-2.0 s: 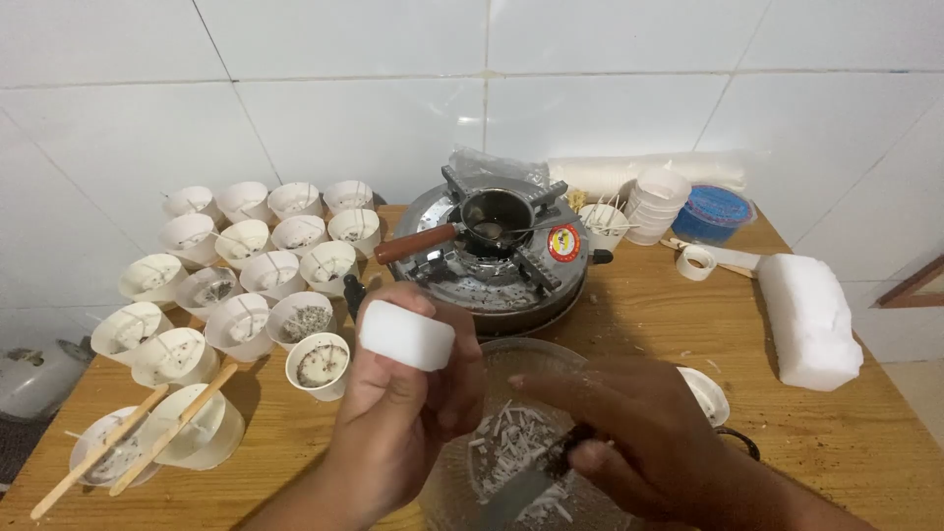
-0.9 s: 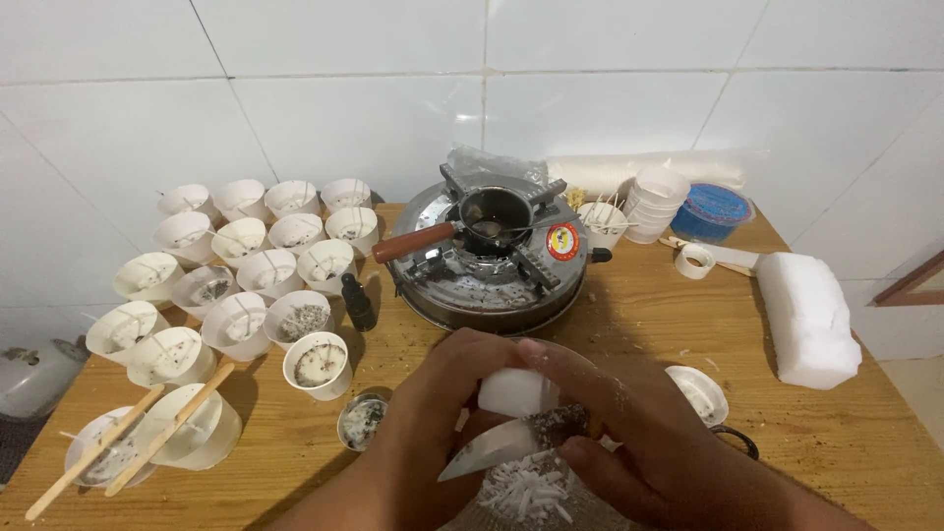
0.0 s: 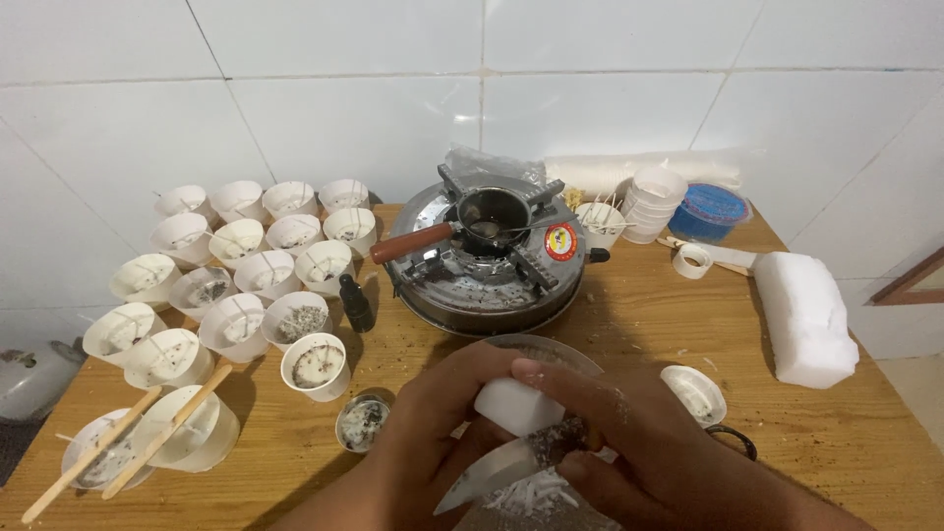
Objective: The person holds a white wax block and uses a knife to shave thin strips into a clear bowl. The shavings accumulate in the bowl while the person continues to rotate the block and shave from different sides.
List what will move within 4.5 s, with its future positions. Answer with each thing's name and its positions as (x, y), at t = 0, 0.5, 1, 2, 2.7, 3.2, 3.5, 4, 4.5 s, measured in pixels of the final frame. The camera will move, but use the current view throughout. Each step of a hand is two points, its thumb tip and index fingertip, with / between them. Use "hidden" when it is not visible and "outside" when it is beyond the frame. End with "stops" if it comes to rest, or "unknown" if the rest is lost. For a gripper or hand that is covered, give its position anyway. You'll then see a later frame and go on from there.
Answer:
small white wax block: (518, 407) (516, 414) (516, 415) (517, 408) (514, 416) (510, 391) stops
knife with steel blade: (540, 448) (543, 444) (538, 452) (543, 446) (544, 434) (538, 441) (539, 433) (536, 443) (539, 422)
left hand: (513, 410)/(550, 378) (533, 434)/(544, 388) (508, 412)/(545, 394) (516, 407)/(542, 383) (529, 430)/(549, 389) (505, 402)/(523, 362) (519, 415)/(526, 365) (503, 404)/(517, 365) (529, 418)/(528, 372)
right hand: (563, 451)/(525, 370) (575, 452)/(529, 384) (567, 456)/(529, 381) (566, 446)/(524, 369) (581, 440)/(528, 385) (576, 443)/(528, 348) (562, 441)/(523, 352) (563, 455)/(523, 350) (564, 427)/(509, 357)

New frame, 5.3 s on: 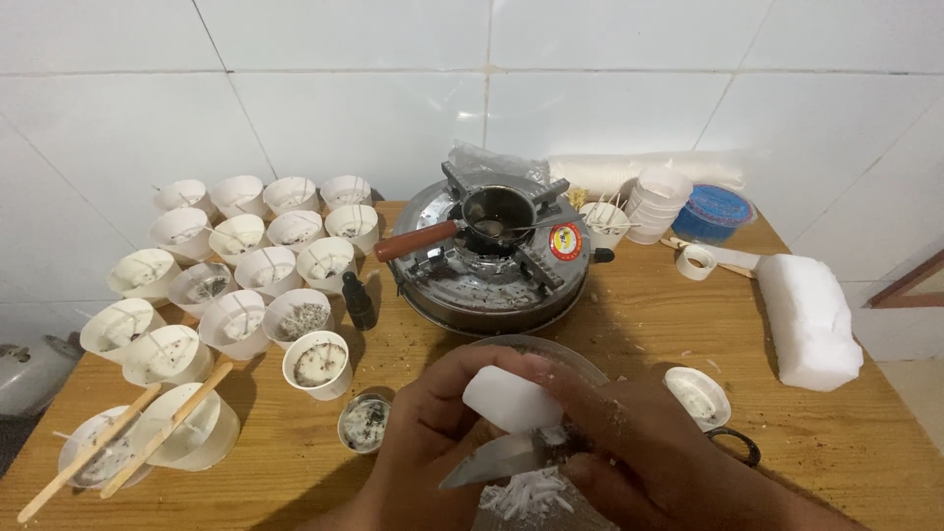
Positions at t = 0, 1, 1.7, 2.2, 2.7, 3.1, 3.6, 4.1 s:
small white wax block: (512, 400) (514, 400) (517, 399) (517, 400) (516, 398) (474, 330) (425, 310) (429, 300)
knife with steel blade: (541, 448) (539, 459) (541, 452) (547, 446) (551, 431) (538, 409) (532, 434) (538, 443)
left hand: (519, 417)/(537, 373) (517, 417)/(531, 368) (514, 416)/(522, 374) (523, 424)/(528, 375) (550, 436)/(546, 379) (461, 347)/(489, 325) (401, 311)/(464, 271) (405, 308)/(453, 278)
right hand: (576, 449)/(526, 359) (569, 455)/(524, 357) (565, 460)/(533, 356) (576, 451)/(528, 359) (582, 444)/(530, 366) (557, 433)/(540, 328) (517, 451)/(536, 401) (521, 479)/(567, 426)

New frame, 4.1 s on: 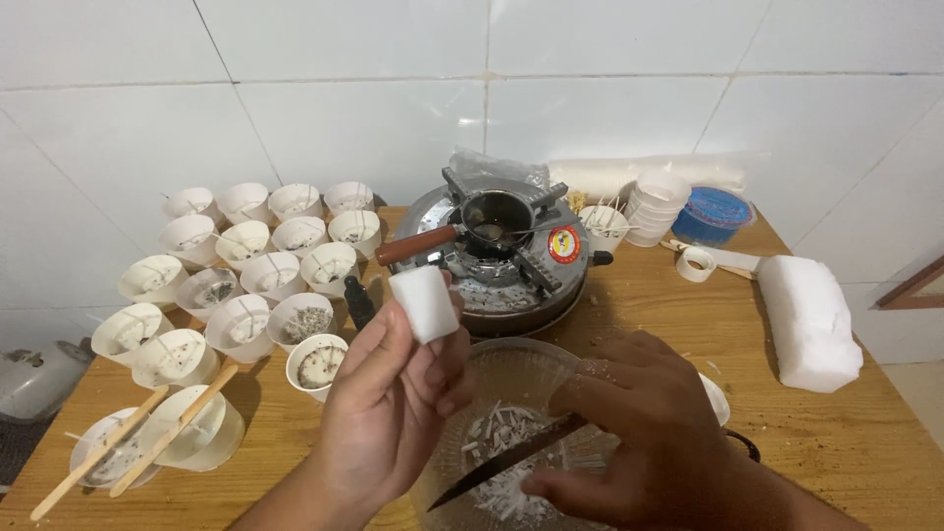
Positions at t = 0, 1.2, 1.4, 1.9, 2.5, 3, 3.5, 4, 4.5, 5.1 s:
small white wax block: (425, 304) (496, 346) (511, 367) (514, 379) (522, 388) (521, 397) (528, 405) stops
knife with steel blade: (533, 444) (547, 402) (540, 405) (537, 418) (541, 424) (535, 441) (544, 432) (539, 445) (544, 440) (547, 432)
left hand: (401, 312)/(449, 283) (501, 368)/(488, 323) (523, 392)/(508, 349) (508, 386)/(504, 356) (531, 415)/(522, 366) (520, 403)/(525, 374) (542, 422)/(536, 386) (520, 408)/(526, 380) (543, 440)/(530, 383) (542, 433)/(536, 389)
right hand: (516, 479)/(561, 426) (573, 414)/(557, 312) (564, 420)/(543, 321) (555, 432)/(528, 350) (572, 432)/(536, 358) (559, 453)/(532, 361) (570, 444)/(548, 379) (555, 445)/(521, 364) (566, 441)/(516, 376) (571, 440)/(559, 392)

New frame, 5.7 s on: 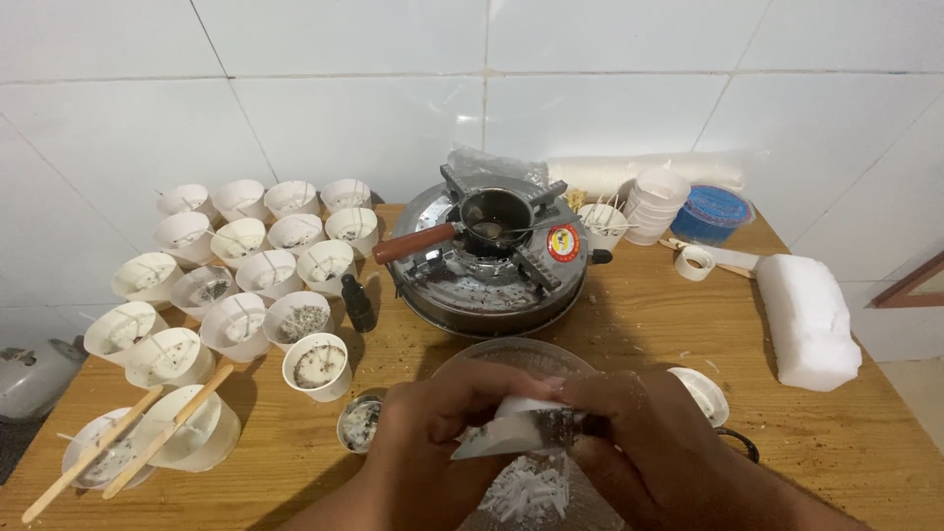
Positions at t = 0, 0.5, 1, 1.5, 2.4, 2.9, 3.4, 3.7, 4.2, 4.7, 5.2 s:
small white wax block: (529, 409) (531, 406) (532, 400) (533, 398) (531, 404) (531, 410) (537, 436) (466, 325) (429, 305) (516, 373) (521, 381)
knife with steel blade: (550, 428) (548, 431) (543, 443) (545, 445) (547, 441) (549, 431) (553, 415) (542, 418) (524, 439) (540, 426) (536, 435)
left hand: (541, 438)/(539, 393) (541, 426)/(541, 389) (535, 423)/(538, 375) (532, 421)/(539, 377) (543, 441)/(534, 379) (543, 434)/(541, 385) (541, 433)/(544, 401) (481, 357)/(462, 301) (411, 315)/(439, 263) (490, 364)/(516, 336) (495, 368)/(523, 340)
right hand: (579, 431)/(557, 392) (574, 440)/(546, 386) (570, 450)/(539, 371) (574, 450)/(533, 380) (575, 450)/(531, 379) (578, 438)/(548, 390) (580, 430)/(553, 388) (555, 438)/(551, 339) (533, 456)/(515, 364) (563, 435)/(547, 319) (552, 442)/(527, 337)

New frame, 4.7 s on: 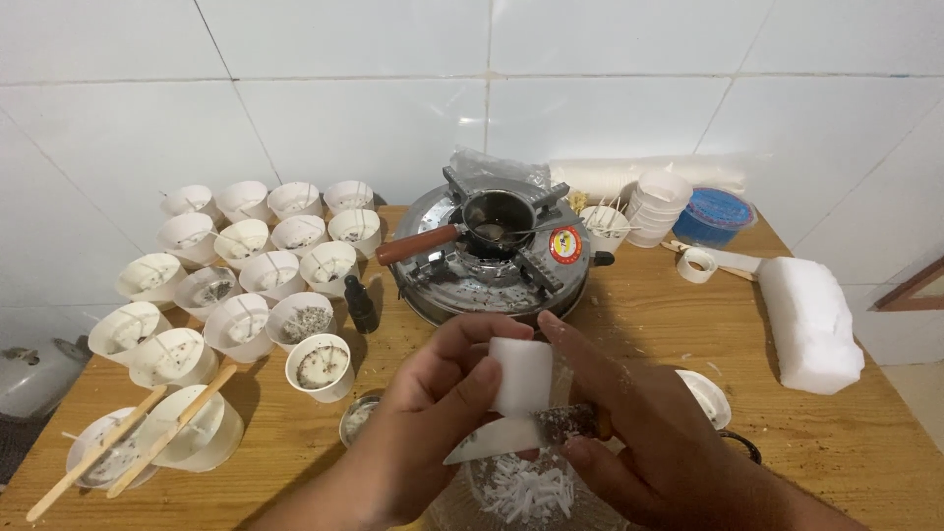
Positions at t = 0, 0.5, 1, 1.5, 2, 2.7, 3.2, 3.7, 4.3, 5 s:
small white wax block: (521, 376) (526, 384) (535, 402) (525, 385) (535, 415) (529, 391) (526, 386) (522, 379) (526, 387) (530, 394)
knife with steel blade: (544, 429) (540, 438) (551, 414) (539, 437) (551, 403) (536, 428) (537, 430) stops
left hand: (495, 367)/(520, 339) (500, 371)/(527, 343) (516, 374)/(545, 363) (502, 369)/(527, 349) (536, 412)/(547, 371) (507, 372)/(532, 355) (505, 372)/(528, 349) (500, 360)/(524, 343) (502, 373)/(515, 353) (508, 376)/(524, 363)
right hand: (567, 438)/(551, 322) (557, 445)/(532, 340) (574, 422)/(546, 356) (547, 446)/(508, 337) (575, 417)/(546, 361) (550, 440)/(523, 345) (559, 438)/(516, 338) (560, 448)/(540, 325) (554, 448)/(532, 339) (553, 442)/(513, 347)

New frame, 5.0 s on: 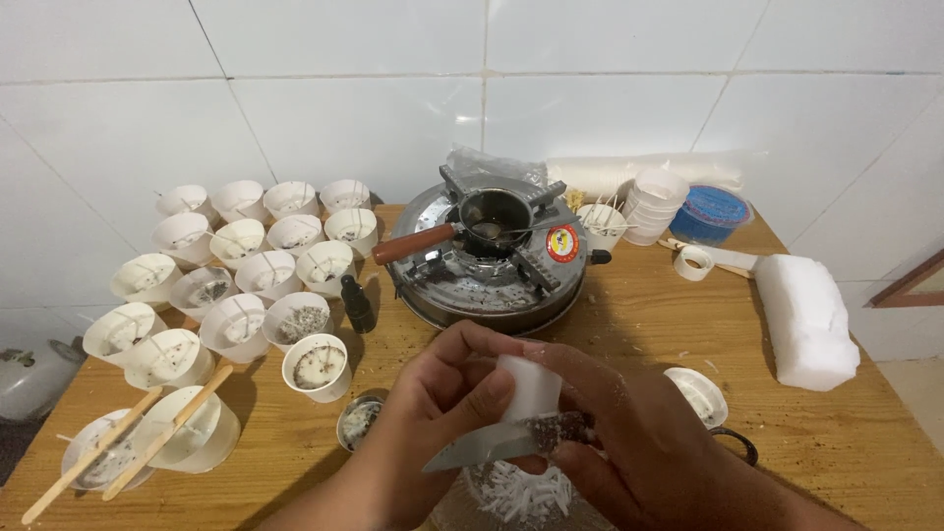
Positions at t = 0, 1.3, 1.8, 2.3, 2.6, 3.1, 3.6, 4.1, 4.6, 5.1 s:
small white wax block: (527, 392) (535, 402) (524, 385) (535, 401) (543, 431) (521, 387) (536, 401) (509, 366) (408, 293) (407, 299)
knife with steel blade: (534, 435) (540, 420) (538, 431) (545, 418) (555, 398) (531, 441) (542, 423) (537, 411) (520, 437) (520, 421)
left hand: (505, 375)/(521, 361) (516, 381)/(525, 370) (499, 370)/(516, 357) (514, 377)/(529, 372) (528, 412)/(538, 388) (496, 369)/(512, 354) (517, 381)/(534, 372) (487, 356)/(493, 334) (410, 313)/(396, 271) (420, 316)/(396, 310)
right hand: (550, 440)/(509, 346) (559, 428)/(543, 363) (560, 442)/(523, 344) (571, 426)/(537, 360) (587, 416)/(549, 375) (550, 448)/(528, 341) (567, 425)/(539, 357) (558, 435)/(545, 338) (550, 425)/(520, 361) (523, 463)/(521, 352)

